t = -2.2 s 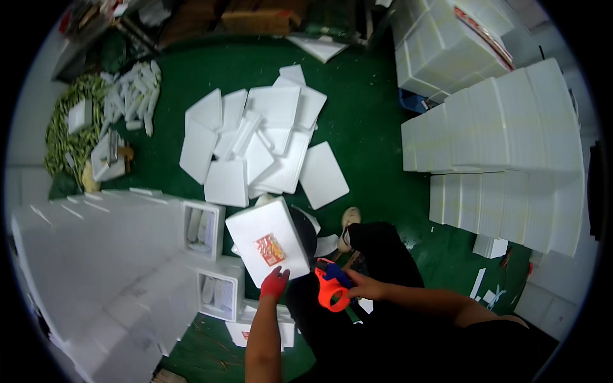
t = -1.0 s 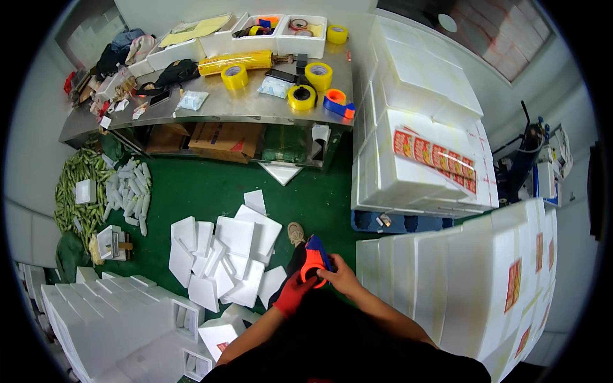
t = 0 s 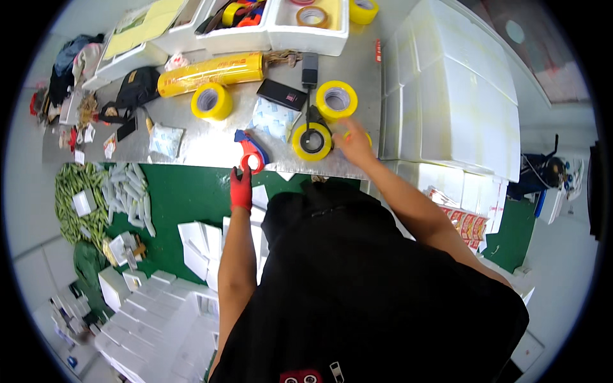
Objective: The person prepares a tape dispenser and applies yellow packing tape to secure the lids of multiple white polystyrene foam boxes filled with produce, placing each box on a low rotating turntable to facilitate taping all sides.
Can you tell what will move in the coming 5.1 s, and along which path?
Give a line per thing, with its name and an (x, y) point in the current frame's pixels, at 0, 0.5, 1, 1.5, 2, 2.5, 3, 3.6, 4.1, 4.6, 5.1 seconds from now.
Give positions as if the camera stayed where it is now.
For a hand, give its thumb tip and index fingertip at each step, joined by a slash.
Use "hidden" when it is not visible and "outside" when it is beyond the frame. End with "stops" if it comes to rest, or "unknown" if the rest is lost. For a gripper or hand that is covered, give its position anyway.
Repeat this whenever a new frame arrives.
thick yellow tape roll: (336, 101) (336, 101) (336, 101) (336, 101) (334, 100) (305, 92) (281, 134) (280, 134) (285, 135) (279, 135) (277, 137)
thinner yellow tape roll: (311, 142) (309, 142) (297, 135) (298, 138) (305, 141) stops
left hand: (248, 167)/(238, 168) (260, 185)/(255, 179) (262, 169)/(261, 165) (271, 142)/(266, 135) (280, 156)/(278, 150) (285, 143)/(271, 108) (286, 169)/(258, 125) (278, 157)/(246, 112) (279, 162)/(255, 124) (282, 158)/(253, 118) (283, 157)/(250, 116)
right hand: (336, 137)/(341, 122) (322, 144)/(329, 126) (308, 135)/(312, 136) (307, 136)/(319, 118) (331, 122)/(329, 108) (330, 93)/(317, 88) (339, 123)/(305, 99) (308, 159)/(310, 100) (316, 157)/(312, 95) (312, 140)/(302, 98) (309, 143)/(303, 101)

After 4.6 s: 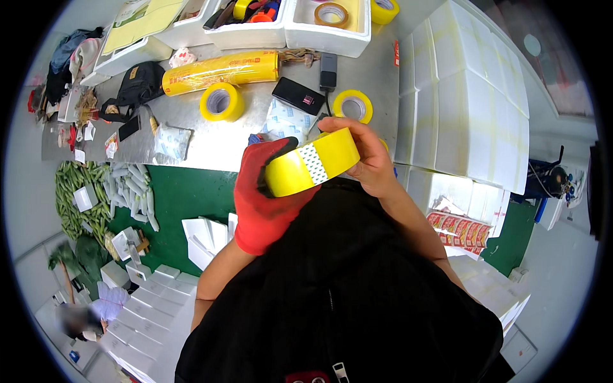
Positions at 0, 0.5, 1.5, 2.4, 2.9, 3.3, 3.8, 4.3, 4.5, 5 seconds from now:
thick yellow tape roll: (312, 162) (310, 163) (305, 182) (264, 248) (308, 277) (321, 286) (318, 290) (322, 286) stops
left hand: (313, 184)/(286, 144) (314, 182)/(283, 140) (321, 192)/(307, 154) (269, 246)/(246, 243) (313, 269)/(289, 278) (327, 276)/(303, 288) (325, 281)/(301, 292) (327, 278)/(304, 288) stops
right hand: (347, 170)/(336, 120) (344, 172)/(337, 124) (312, 194)/(324, 187) (269, 248)/(265, 243) (314, 278)/(309, 277) (327, 286)/(321, 286) (323, 289)/(320, 287) (327, 285)/(325, 284) (329, 288)/(327, 286) (330, 288)/(329, 287)

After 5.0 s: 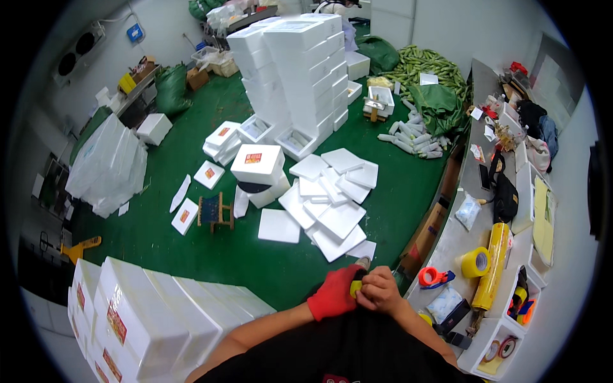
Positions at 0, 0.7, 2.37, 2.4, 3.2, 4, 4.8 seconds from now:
right hand: (357, 292)/(365, 293) (371, 293)/(363, 283) (365, 286)/(361, 281) (366, 287)/(362, 282) (368, 287)/(368, 284) (375, 282)/(374, 279) (370, 276)/(375, 279)

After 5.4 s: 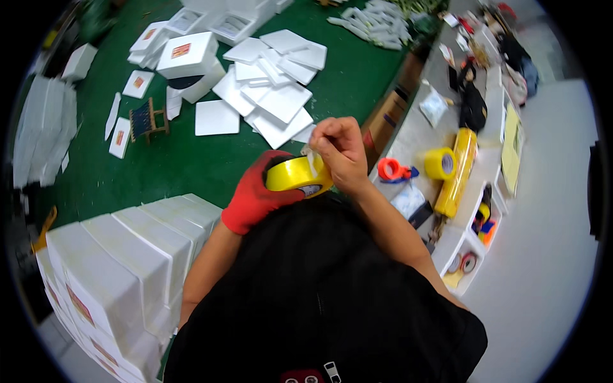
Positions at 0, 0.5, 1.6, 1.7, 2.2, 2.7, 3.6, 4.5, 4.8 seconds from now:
orange and blue tape dispenser: (397, 171) (397, 171) (337, 146) (304, 146) (320, 147) (322, 145) (302, 159) (296, 158) (289, 171)
thick yellow tape roll: (299, 176) (288, 176) (302, 186) (299, 187) (305, 178) (326, 186) (318, 203) (313, 205) (315, 210)
left hand: (303, 196)/(293, 159) (286, 181)/(274, 153) (277, 190)/(284, 158) (276, 190)/(285, 157) (294, 166)/(292, 145) (306, 191)/(294, 125) (275, 118)/(278, 113) (255, 115)/(255, 110) (275, 139)/(282, 140)
right hand: (317, 142)/(327, 133) (343, 136)/(351, 131) (339, 160)/(355, 160) (320, 171)/(339, 172) (333, 176)/(342, 156) (333, 175)/(328, 153) (327, 201)/(312, 165) (322, 203)/(306, 164) (322, 201)/(301, 165)

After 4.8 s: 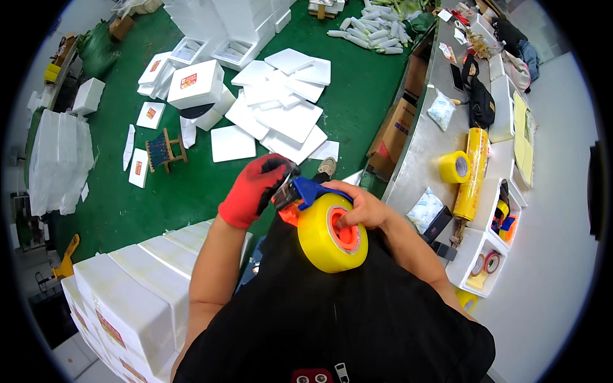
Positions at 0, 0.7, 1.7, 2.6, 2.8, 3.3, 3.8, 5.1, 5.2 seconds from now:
orange and blue tape dispenser: (305, 198) (293, 218) (175, 114) (114, 112) (104, 117) (104, 144) (113, 158) (115, 152) (111, 151)
thick yellow tape roll: (332, 233) (326, 220) (185, 110) (118, 104) (107, 111) (104, 147) (109, 156) (110, 149) (106, 149)
white foam lid with red label: (139, 168) (139, 168) (139, 168) (139, 168) (139, 168) (139, 168) (139, 168) (146, 119) (150, 119)
white foam lid with red label: (150, 115) (150, 115) (150, 115) (150, 115) (150, 115) (150, 115) (150, 115) (150, 115) (159, 104)
left hand: (286, 171)/(294, 170) (296, 206)/(298, 202) (72, 122)/(69, 110) (150, 204)/(154, 209) (135, 199)/(136, 200) (98, 199)/(100, 203) (120, 185)/(122, 188) (140, 112)/(147, 102) (144, 109)/(151, 96)
right hand: (338, 224)/(315, 191) (321, 213)/(291, 204) (178, 102)/(171, 111) (116, 102)/(113, 110) (105, 108)/(103, 117) (103, 145)/(105, 147) (113, 153)/(115, 159) stops

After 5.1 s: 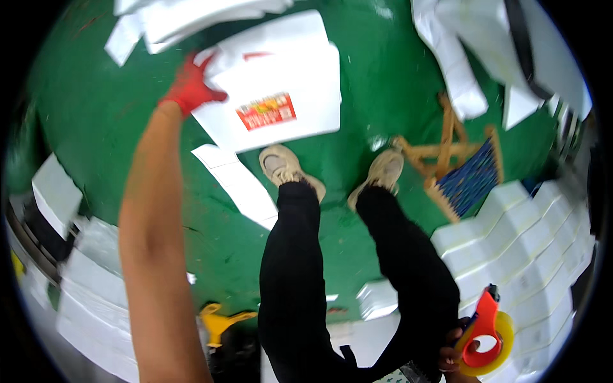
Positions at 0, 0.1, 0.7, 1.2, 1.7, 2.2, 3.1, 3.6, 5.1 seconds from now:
orange and blue tape dispenser: (482, 327) (472, 341) (427, 328) (435, 321) (460, 297) (507, 321) (498, 355) (468, 352) (572, 134)
thick yellow tape roll: (488, 344) (475, 358) (439, 351) (442, 339) (440, 316) (501, 320) (472, 369) (448, 363) (570, 167)
white foam lid with red label: (267, 101) (272, 92) (275, 118) hidden hidden hidden hidden hidden hidden
white foam lid with red label: (273, 34) (280, 31) (267, 140) hidden hidden hidden hidden hidden hidden
left hand: (225, 98)/(218, 53) (224, 79)/(211, 30) (223, 150)/(225, 105) unknown
right hand: (479, 330)/(455, 318) (470, 339)/(447, 324) (446, 336)/(425, 323) (450, 329)/(436, 316) (447, 322)/(450, 302) (505, 326)/(505, 310) (475, 372)/(471, 364) (443, 370)/(448, 356) (575, 169)/(565, 139)

